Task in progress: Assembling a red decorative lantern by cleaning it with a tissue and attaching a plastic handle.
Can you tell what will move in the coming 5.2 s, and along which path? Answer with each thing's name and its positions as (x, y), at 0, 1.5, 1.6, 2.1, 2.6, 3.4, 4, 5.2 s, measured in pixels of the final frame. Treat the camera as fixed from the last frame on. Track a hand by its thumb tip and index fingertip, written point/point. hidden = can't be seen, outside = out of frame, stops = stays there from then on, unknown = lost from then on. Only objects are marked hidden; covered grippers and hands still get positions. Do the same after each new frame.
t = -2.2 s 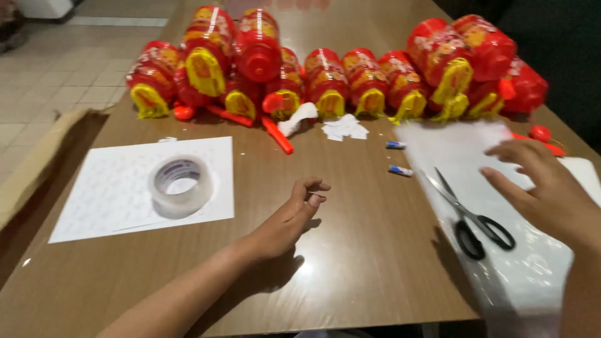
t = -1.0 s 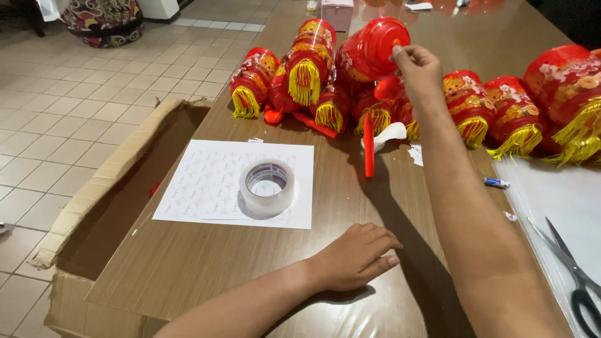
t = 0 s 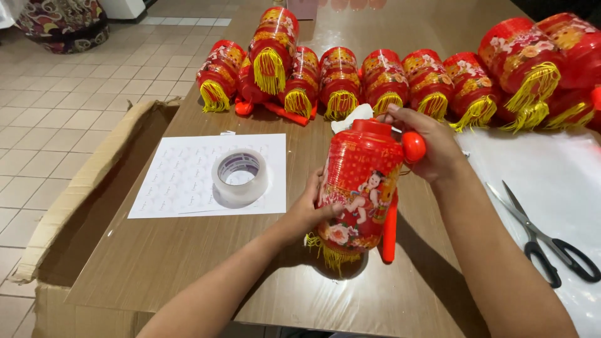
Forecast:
red lantern with yellow tassel: (359, 188) (333, 173) (337, 173) (342, 172) (334, 174) (312, 175) (298, 159) (338, 164)
red plastic lantern handle: (389, 228) (367, 189) (367, 189) (367, 189) (367, 189) (367, 189) (373, 183) (390, 216)
black-handled scissors: (535, 233) (555, 236) outside outside outside hidden hidden hidden
left hand: (346, 211)/(332, 169) (305, 163)/(291, 145) (309, 168)/(297, 147) (315, 183)/(311, 163) (305, 178)/(303, 157) (313, 181)/(316, 161) (322, 196)/(315, 180) (372, 212)/(369, 211)
right hand: (389, 107)/(386, 119) (548, 242)/(557, 239) outside outside outside unknown

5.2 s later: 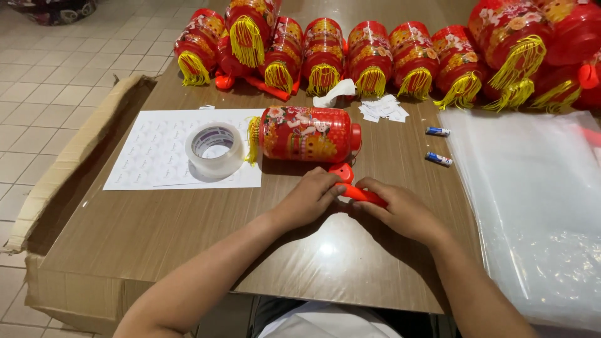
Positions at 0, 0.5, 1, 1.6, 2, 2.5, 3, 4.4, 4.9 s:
red plastic lantern handle: (362, 194) (353, 200) (355, 194) (351, 196) (346, 191) (345, 191) (344, 190) (339, 182) (332, 180)
left hand: (345, 190)/(344, 189) (344, 204)/(343, 191) (340, 198)/(342, 182) (341, 197)/(338, 185) (336, 179)/(326, 189) (338, 180)/(325, 189) (335, 177)/(323, 193) (343, 198)/(340, 179) (336, 192)/(335, 173)
right hand: (359, 206)/(353, 190) (354, 206)/(346, 205) (348, 208)/(344, 193) (343, 210)/(340, 198) (340, 199)/(343, 185) (342, 194)/(343, 182) (343, 199)/(346, 184) (375, 180)/(374, 155) (420, 162)/(430, 146)

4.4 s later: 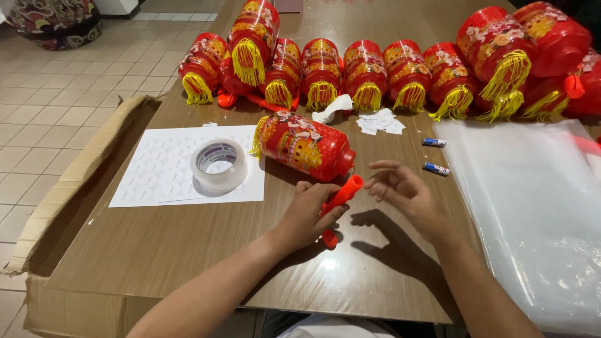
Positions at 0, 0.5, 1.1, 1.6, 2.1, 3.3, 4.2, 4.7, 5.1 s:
red plastic lantern handle: (342, 195) (335, 193) (343, 186) (346, 190) (340, 188) (336, 184) (334, 188) (338, 194) (335, 185)
blue and white AA battery: (436, 169) (430, 172) (390, 172) (383, 179) (365, 168) hidden hidden hidden hidden
blue and white AA battery: (434, 143) (434, 143) (434, 143) (434, 143) (434, 143) (434, 143) (398, 134) (364, 168) (349, 166)
left hand: (346, 211)/(343, 192) (339, 205)/(337, 186) (338, 200)/(337, 180) (339, 200)/(340, 183) (341, 200)/(341, 187) (337, 193)/(337, 180) (336, 202)/(334, 189) (339, 206)/(337, 195) (336, 202)/(333, 185)
right hand: (377, 192)/(374, 168) (419, 174)/(429, 158) (391, 177)/(390, 162) (379, 185)/(384, 171) (364, 168)/(357, 156) (374, 142)/(368, 135) (399, 142)/(402, 131) (370, 180)/(366, 163) (343, 194)/(337, 170)

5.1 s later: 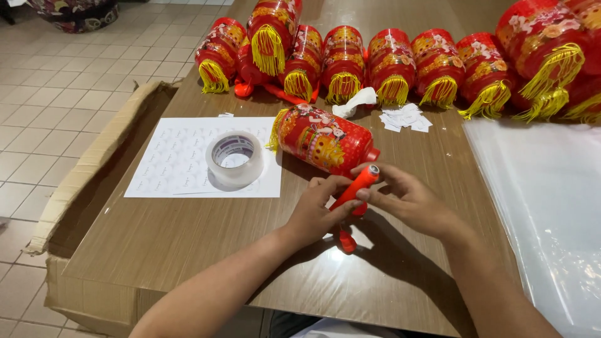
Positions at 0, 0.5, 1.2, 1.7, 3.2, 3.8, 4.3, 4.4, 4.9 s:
red plastic lantern handle: (356, 188) (420, 186) (385, 216) (377, 214) (374, 209) (377, 203) (378, 200) (374, 199) (372, 203)
blue and white AA battery: (374, 170) (425, 157) (362, 208) hidden hidden hidden hidden hidden hidden
left hand: (355, 205)/(353, 187) (345, 257)/(354, 235) (350, 215)/(349, 202) (353, 218)/(349, 206) (350, 214)/(353, 197) (345, 206)/(344, 189) stops
right hand: (365, 198)/(359, 172) (412, 167)/(408, 172) (373, 226)/(360, 206) (376, 229)/(369, 208) (379, 223)/(380, 212) (383, 212)/(377, 201) (386, 211)/(386, 203) (388, 203)/(385, 205) (382, 211)/(379, 218)

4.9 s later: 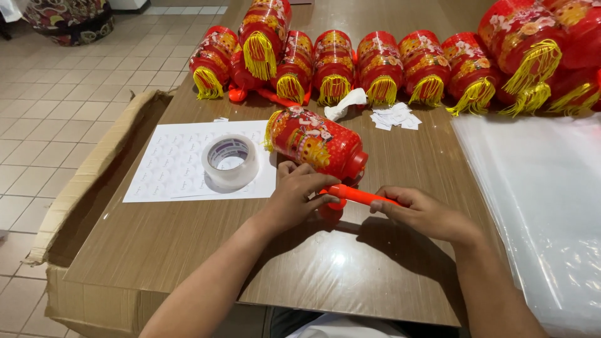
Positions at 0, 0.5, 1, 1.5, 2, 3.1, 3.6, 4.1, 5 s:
red lantern with yellow tassel: (316, 144) (316, 144) (316, 144) (316, 144) (316, 144) (338, 118) (316, 136) (343, 182) (328, 167)
red plastic lantern handle: (364, 197) (363, 196) (363, 199) (365, 201) (361, 197) (378, 187) (403, 188) (462, 233) (413, 178)
left hand: (339, 199)/(337, 182) (344, 202)/(339, 187) (345, 206)/(348, 188) (345, 205)/(349, 188) (344, 205)/(346, 186) (327, 176)/(327, 157) (320, 182)/(317, 146) (324, 211)/(342, 164) (303, 164)/(329, 152)
right hand: (373, 204)/(371, 212) (373, 188)/(371, 202) (375, 182)/(379, 207) (374, 182)/(371, 207) (374, 180)/(369, 204) (377, 182)/(359, 181) (399, 203)/(394, 199) (449, 254)/(441, 250) (397, 187)/(389, 193)

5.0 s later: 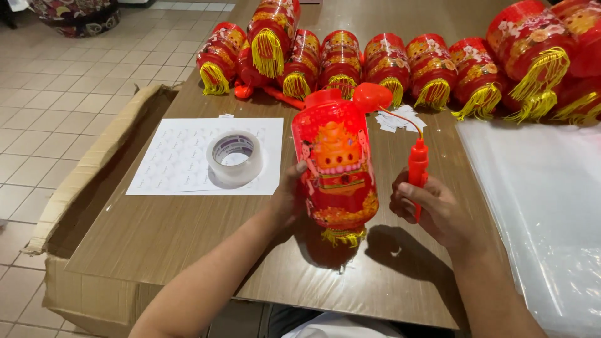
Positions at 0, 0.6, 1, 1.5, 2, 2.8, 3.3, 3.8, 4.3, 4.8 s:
red lantern with yellow tassel: (334, 164) (319, 173) (347, 186) (343, 168) (323, 139) (353, 176) (358, 176) (355, 165) (363, 159) (361, 155)
red plastic lantern handle: (418, 178) (404, 180) (406, 170) (430, 156) (422, 174) (406, 174) (409, 171) (406, 173) (411, 172) (411, 169)
left hand: (309, 161)/(335, 150) (314, 175)/(334, 155) (330, 213)/(330, 151) (343, 199)/(344, 175) (327, 171)/(286, 120) (315, 159)/(353, 185) (320, 161)/(351, 186) (324, 158)/(335, 158) (355, 223)/(333, 154) (350, 226)/(330, 151)
right hand: (402, 188)/(393, 193) (386, 190)/(384, 194) (400, 176)/(389, 168) (429, 165)/(408, 162) (410, 178)/(402, 180) (389, 178)/(389, 183) (393, 166)/(384, 169) (382, 182)/(389, 180) (382, 178)/(393, 175) (380, 179)/(392, 174)

